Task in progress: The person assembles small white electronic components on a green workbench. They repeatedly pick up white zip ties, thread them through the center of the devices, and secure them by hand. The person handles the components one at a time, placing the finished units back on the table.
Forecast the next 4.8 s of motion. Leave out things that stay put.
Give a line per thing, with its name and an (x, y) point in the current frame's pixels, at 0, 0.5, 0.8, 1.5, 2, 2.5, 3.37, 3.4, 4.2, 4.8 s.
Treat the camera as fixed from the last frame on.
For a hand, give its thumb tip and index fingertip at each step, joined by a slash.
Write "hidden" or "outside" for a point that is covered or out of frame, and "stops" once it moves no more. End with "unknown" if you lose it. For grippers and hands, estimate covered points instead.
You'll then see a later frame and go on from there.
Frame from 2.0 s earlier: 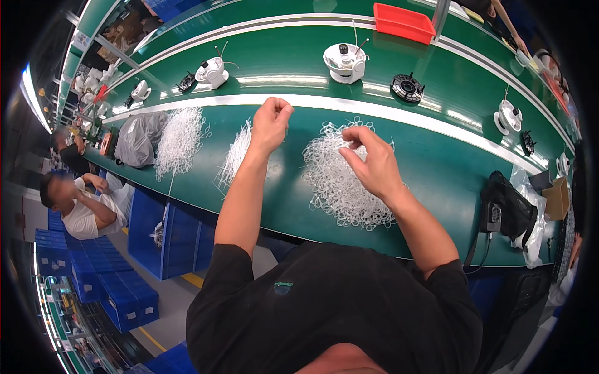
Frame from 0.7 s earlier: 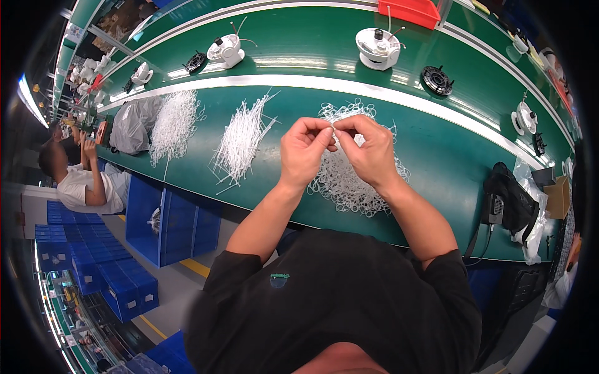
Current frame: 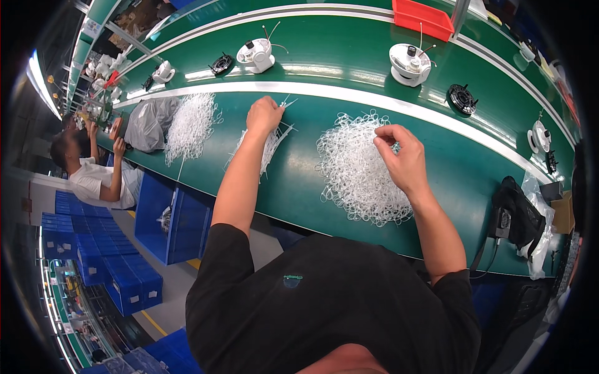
white zip tie: (285, 105) (276, 94) (337, 133) (351, 132) (351, 133) hidden hidden hidden hidden hidden
white zip tie: hidden hidden hidden hidden hidden (295, 101) (329, 115) (332, 114) (358, 127) (364, 134)
left hand: (280, 107)/(273, 107) (277, 89)/(276, 91) (322, 114)/(322, 111) (342, 129)/(341, 125) (346, 136)/(347, 132) (296, 103)/(290, 102) (314, 94)/(316, 94) (320, 99)/(321, 98) (351, 123)/(352, 121) (361, 138)/(359, 132)
right hand: (378, 140)/(381, 135) (370, 140)/(373, 131) (341, 143)/(348, 132) (357, 137)/(357, 133) (356, 136)/(358, 132) (366, 141)/(368, 135) (351, 132)/(357, 120) (350, 134)/(356, 122) (367, 134)/(367, 129) (368, 136)/(374, 129)

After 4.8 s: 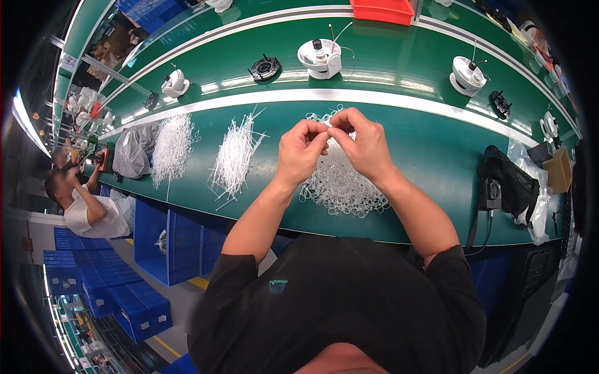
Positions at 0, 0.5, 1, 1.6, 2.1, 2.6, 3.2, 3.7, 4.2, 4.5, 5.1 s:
white dome camera housing with wires: (320, 58) (320, 58) (337, 50) (308, 87) stops
white dome camera housing with wires: (468, 76) (468, 76) (468, 76) (468, 76) (498, 87) (463, 132) (447, 151) (462, 166) (475, 166) (478, 168) (472, 167)
white zip tie: (328, 130) (319, 133) (291, 170) (287, 163) (320, 163) hidden hidden (424, 136) (420, 134) (423, 133) (426, 112)
left hand: (327, 134)/(325, 129) (319, 137)/(318, 132) (288, 175)/(286, 168) (285, 166)/(286, 161) (316, 164)/(319, 159) (400, 114)/(398, 116) (419, 123)/(414, 120) (421, 138)/(417, 134) (416, 138)/(412, 134) (415, 137)/(412, 134) (419, 115)/(418, 110)
right hand: (332, 131)/(337, 123) (338, 98)/(340, 89) (326, 70)/(323, 65) (368, 68)/(368, 59) (490, 94)/(489, 90) (446, 155)/(447, 153) (455, 136)/(448, 142) (444, 117)/(434, 117) (442, 121)/(431, 115) (437, 115)/(434, 132) (435, 124)/(427, 122)

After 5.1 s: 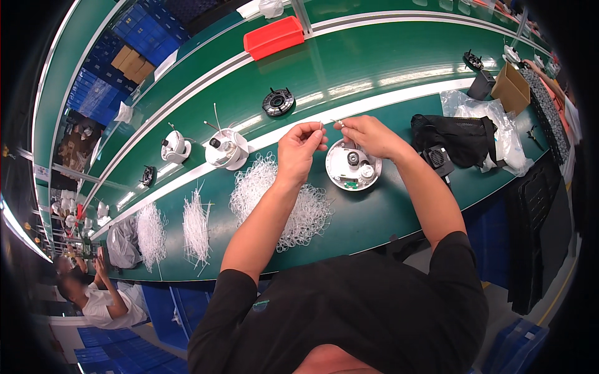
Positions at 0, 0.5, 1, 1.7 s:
white zip tie: (328, 123) (337, 128) (339, 128) (340, 138)
left hand: (320, 131)/(320, 126) (335, 135)/(333, 127) (340, 139)/(338, 138) (339, 149)/(333, 146)
right hand: (343, 130)/(337, 130) (340, 133)/(345, 138) (344, 133)/(340, 133) (345, 149)/(346, 142)

